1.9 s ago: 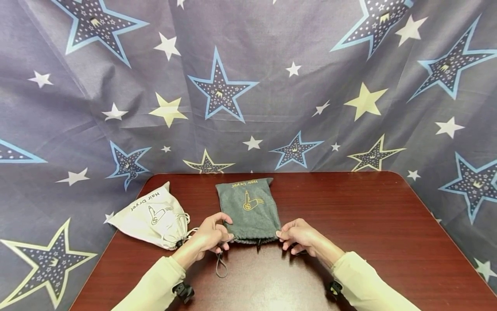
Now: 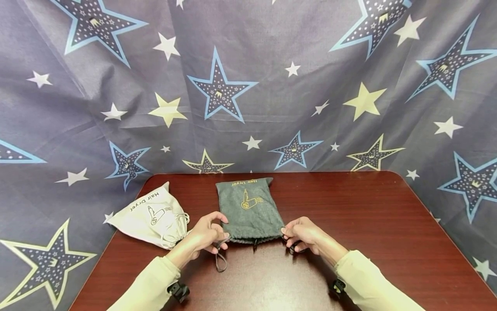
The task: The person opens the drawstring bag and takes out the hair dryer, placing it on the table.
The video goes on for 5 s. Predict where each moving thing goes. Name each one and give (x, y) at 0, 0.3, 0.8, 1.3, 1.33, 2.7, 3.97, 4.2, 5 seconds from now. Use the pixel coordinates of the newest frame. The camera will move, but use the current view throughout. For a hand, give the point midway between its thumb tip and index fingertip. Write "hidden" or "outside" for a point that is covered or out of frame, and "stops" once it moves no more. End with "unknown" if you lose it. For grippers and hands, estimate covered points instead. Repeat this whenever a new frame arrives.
left hand: (223, 228) (222, 228) (233, 233) (234, 233) (234, 233) (225, 228) (221, 228) (222, 229) (234, 248)
right hand: (275, 231) (275, 231) (270, 235) (268, 236) (269, 235) (278, 232) (282, 228) (281, 228) (285, 221)

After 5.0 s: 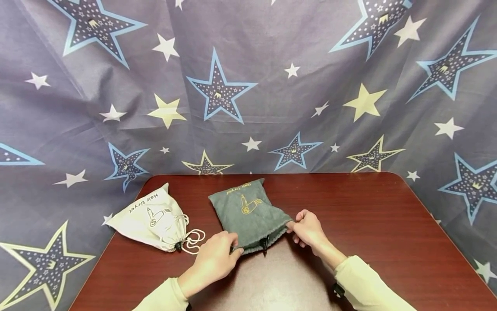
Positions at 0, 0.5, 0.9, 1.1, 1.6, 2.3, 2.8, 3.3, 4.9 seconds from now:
gray drawstring bag: (250, 215) (251, 217) (250, 219) (252, 220) (252, 222) stops
left hand: (233, 250) (246, 258) (254, 258) (256, 258) (224, 199) (215, 206) (213, 210) (213, 210) unknown
right hand: (285, 223) (285, 224) (282, 230) (280, 234) (276, 238) (278, 239) (281, 240) stops

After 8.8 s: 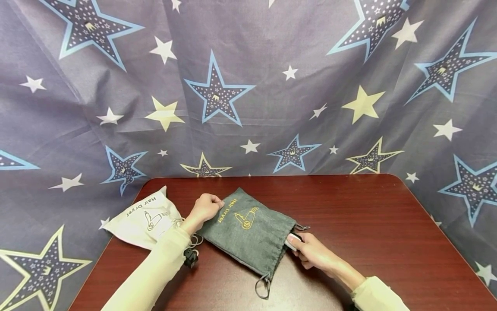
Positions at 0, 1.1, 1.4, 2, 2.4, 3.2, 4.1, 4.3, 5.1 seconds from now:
right hand: (283, 242) (286, 243) (286, 243) (287, 243) (289, 244) (291, 246) stops

